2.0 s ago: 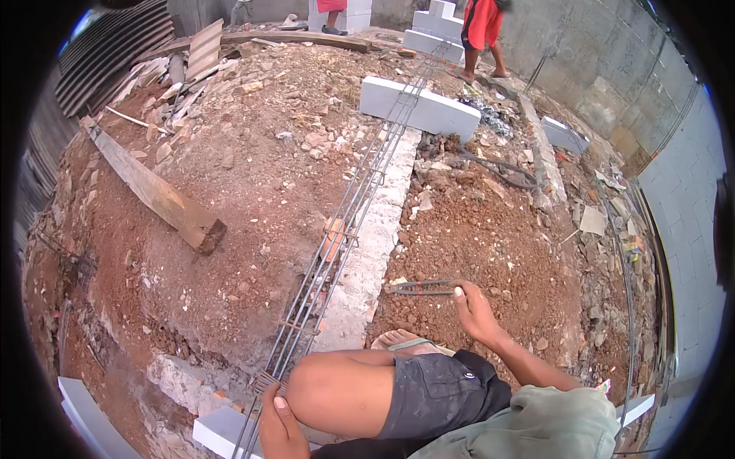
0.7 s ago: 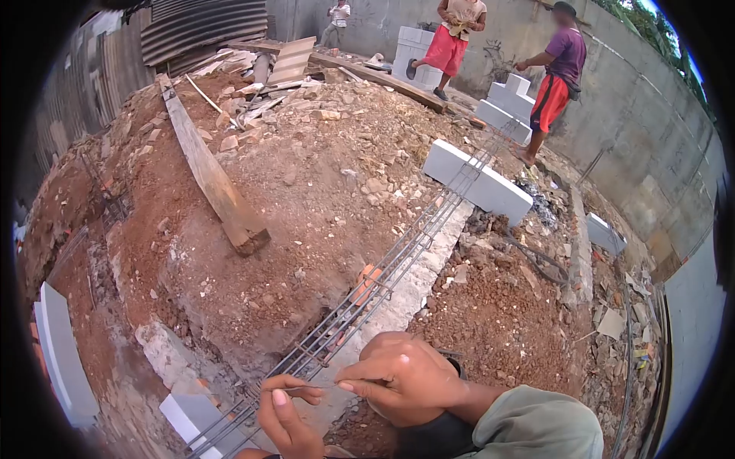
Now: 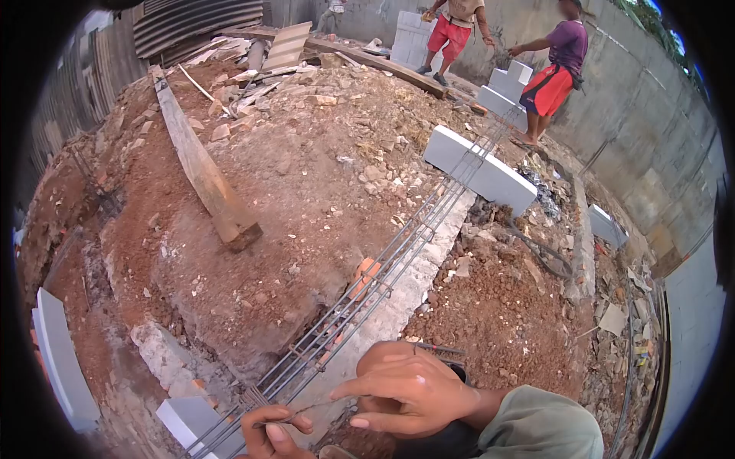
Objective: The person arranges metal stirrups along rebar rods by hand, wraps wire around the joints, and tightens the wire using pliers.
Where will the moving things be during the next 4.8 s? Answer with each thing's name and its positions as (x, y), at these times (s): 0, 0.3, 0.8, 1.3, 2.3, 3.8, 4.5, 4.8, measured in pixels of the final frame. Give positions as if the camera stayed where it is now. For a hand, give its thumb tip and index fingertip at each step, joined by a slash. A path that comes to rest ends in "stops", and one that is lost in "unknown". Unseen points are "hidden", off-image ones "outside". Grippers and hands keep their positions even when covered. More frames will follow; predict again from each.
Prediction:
thin tie wire: (319, 405) (326, 400) (332, 395) (332, 398) (308, 416) (304, 416) (305, 416) (323, 416)
left hand: (271, 426)/(280, 408) (282, 423)/(287, 408) (288, 422)/(292, 406) (290, 420)/(292, 406) (248, 395)/(269, 389) (230, 396)/(255, 394) (241, 401)/(260, 388) (290, 399)/(294, 387)
right hand: (359, 422)/(342, 392) (366, 415)/(349, 385) (371, 413)/(350, 383) (368, 414)/(348, 384) (344, 421)/(318, 411) (335, 431)/(318, 409) (338, 437)/(326, 413) (347, 434)/(334, 413)

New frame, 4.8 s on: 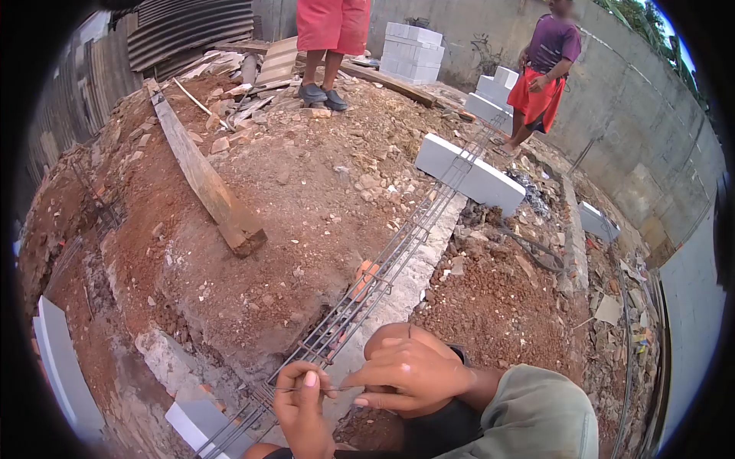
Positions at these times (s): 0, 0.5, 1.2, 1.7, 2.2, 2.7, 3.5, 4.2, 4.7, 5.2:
thin tie wire: (340, 389) (348, 384) (341, 376) (338, 388) (336, 385) (341, 374) (343, 380) stops
left hand: (309, 375)/(312, 365) (305, 366)/(321, 362) (322, 363)/(335, 363) (312, 378)/(323, 368) (312, 373)/(324, 368) (323, 366)/(330, 362) (327, 367)/(334, 368) stops
right hand: (363, 403)/(350, 386) (372, 398)/(356, 378) (357, 397)/(350, 374) (349, 397)/(345, 379) (357, 397)/(348, 377) (365, 388)/(352, 369) (366, 392)/(355, 375) stops

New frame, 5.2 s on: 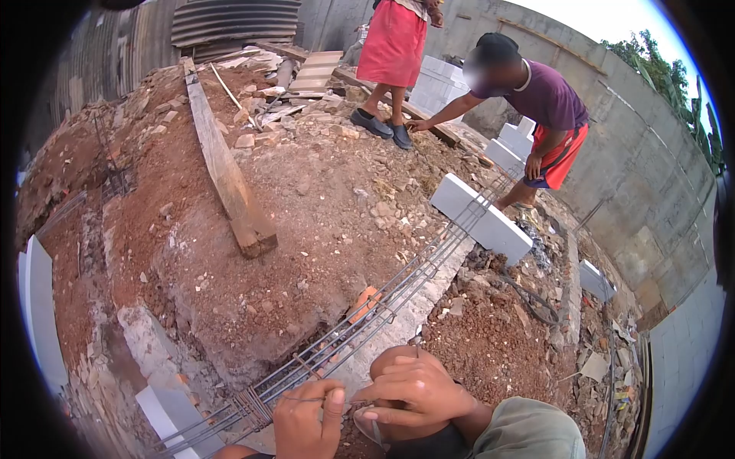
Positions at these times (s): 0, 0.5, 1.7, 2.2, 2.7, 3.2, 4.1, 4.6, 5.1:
left hand: (342, 390)/(339, 389) (337, 393)/(338, 393) (341, 392)/(345, 394) (347, 392)/(347, 398) (346, 390)/(346, 396) (317, 390)/(332, 397) (322, 389)/(338, 401) (330, 386)/(343, 394) (334, 384)/(343, 393)
right hand: (368, 414)/(361, 398) (368, 411)/(359, 395) (381, 416)/(368, 399) (382, 417)/(370, 399) (378, 415)/(368, 398) (373, 417)/(364, 402) (383, 416)/(371, 399) (391, 412)/(380, 396) (393, 413)/(380, 396)

